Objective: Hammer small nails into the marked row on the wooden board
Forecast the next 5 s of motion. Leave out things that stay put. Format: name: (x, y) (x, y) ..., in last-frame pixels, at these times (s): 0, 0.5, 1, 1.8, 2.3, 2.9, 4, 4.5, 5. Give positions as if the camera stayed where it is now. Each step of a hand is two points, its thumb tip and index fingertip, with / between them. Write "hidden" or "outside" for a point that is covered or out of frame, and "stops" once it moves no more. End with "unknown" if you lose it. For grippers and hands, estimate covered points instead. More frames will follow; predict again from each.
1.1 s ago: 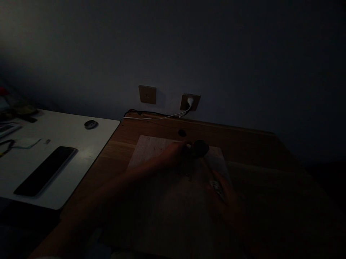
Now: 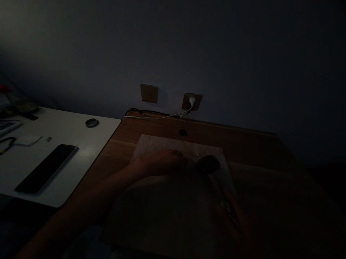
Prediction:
mallet with dark head and pale handle: (214, 180) (215, 180) (214, 180) (211, 166) (202, 155) (209, 163) (210, 169) (197, 151) (209, 160)
left hand: (177, 165)/(183, 167) (178, 150)/(184, 150) (181, 153)/(186, 153) (182, 148)/(187, 142) (184, 150)/(187, 137) (182, 158)/(183, 148) (174, 147)/(177, 147) (174, 148)/(179, 140) (175, 147)/(177, 139)
right hand: (220, 201)/(222, 190) (219, 202)/(220, 189) (218, 201)/(219, 187) (208, 165)/(206, 165) (197, 155)/(195, 156) (206, 166)/(204, 163) (207, 171)/(207, 168) (192, 154)/(190, 156) (207, 164)/(204, 163)

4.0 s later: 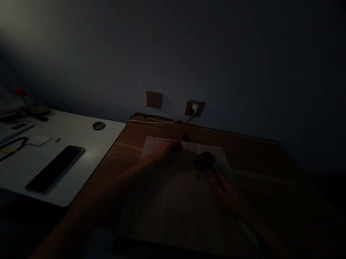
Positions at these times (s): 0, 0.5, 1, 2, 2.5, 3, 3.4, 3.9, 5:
mallet with dark head and pale handle: (212, 175) (199, 156) (212, 166) (219, 179) (218, 179) (213, 173) (194, 155) (192, 155) (205, 159)
left hand: (177, 151)/(180, 151) (177, 152)/(182, 145) (178, 152)/(181, 144) (169, 151)/(170, 155) (169, 151)/(170, 156) (172, 150)/(176, 148) (171, 151)/(177, 141) (170, 150)/(175, 141) (170, 151)/(174, 143)
right hand: (209, 177)/(209, 174) (195, 159)/(193, 161) (210, 169)/(207, 168) (215, 181)/(214, 177) (216, 180)/(215, 176) (210, 176)/(207, 173) (190, 158)/(189, 162) (187, 156)/(186, 160) (200, 162)/(197, 162)

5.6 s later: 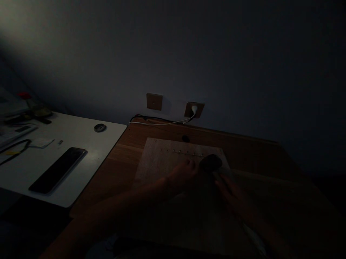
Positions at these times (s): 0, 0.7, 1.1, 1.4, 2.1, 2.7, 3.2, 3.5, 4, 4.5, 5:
mallet with dark head and pale handle: (218, 177) (218, 178) (192, 158) (180, 155) (201, 165) (220, 180) (212, 181) (203, 176) (171, 154) (188, 168) (209, 184)
left hand: (198, 175)/(199, 176) (165, 151)/(169, 152) (165, 152)/(170, 143) (165, 151)/(169, 141) (167, 152)/(170, 144) (199, 187)/(198, 189) (159, 150)/(163, 148) (160, 150)/(163, 150) (159, 152)/(163, 140) stops
right hand: (216, 178)/(212, 176) (215, 179)/(214, 176) (188, 161)/(187, 164) (177, 157)/(179, 161) (200, 168)/(198, 170) (217, 182)/(214, 179) (211, 184)/(211, 181) (200, 179)/(199, 177) (170, 157)/(171, 162) unknown

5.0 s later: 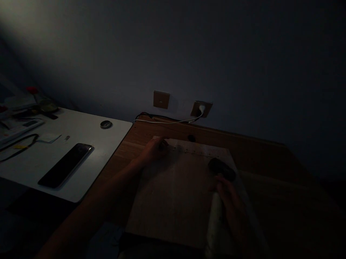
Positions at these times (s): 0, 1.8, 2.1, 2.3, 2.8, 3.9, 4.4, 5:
mallet with dark head and pale handle: (220, 184) (326, 208) (326, 208) (326, 208) (326, 208) (225, 182) stops
light wooden board: (188, 186) (288, 208) (284, 206) (282, 204) (229, 187) (188, 178) stops
left hand: (167, 150)/(169, 140) (239, 193)/(240, 186) (240, 191)/(241, 178) (248, 215)/(252, 204) (198, 204)/(209, 187) (161, 148)/(166, 143) (167, 144)/(170, 146) (170, 138)/(168, 141)

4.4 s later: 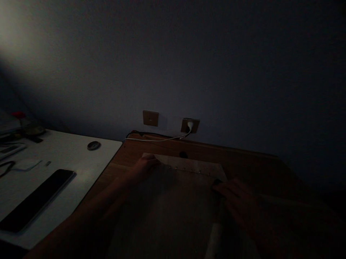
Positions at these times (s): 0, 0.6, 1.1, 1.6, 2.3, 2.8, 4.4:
left hand: (157, 165)/(161, 167) (160, 158)/(158, 161) (162, 166)/(162, 169) (162, 157)/(159, 162) (166, 168)/(169, 169) (167, 155)/(166, 162) (180, 172)/(183, 180)
right hand: (226, 194)/(211, 188) (209, 163)/(206, 164) (200, 164)/(202, 168) (207, 157)/(209, 164) (192, 169)/(190, 169) (192, 168)/(190, 169) (179, 180)/(170, 171)

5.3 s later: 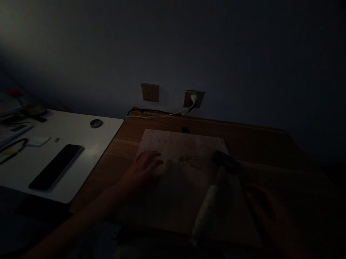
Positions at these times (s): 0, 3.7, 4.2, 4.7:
light wooden board: (182, 180) hidden hidden (167, 178)

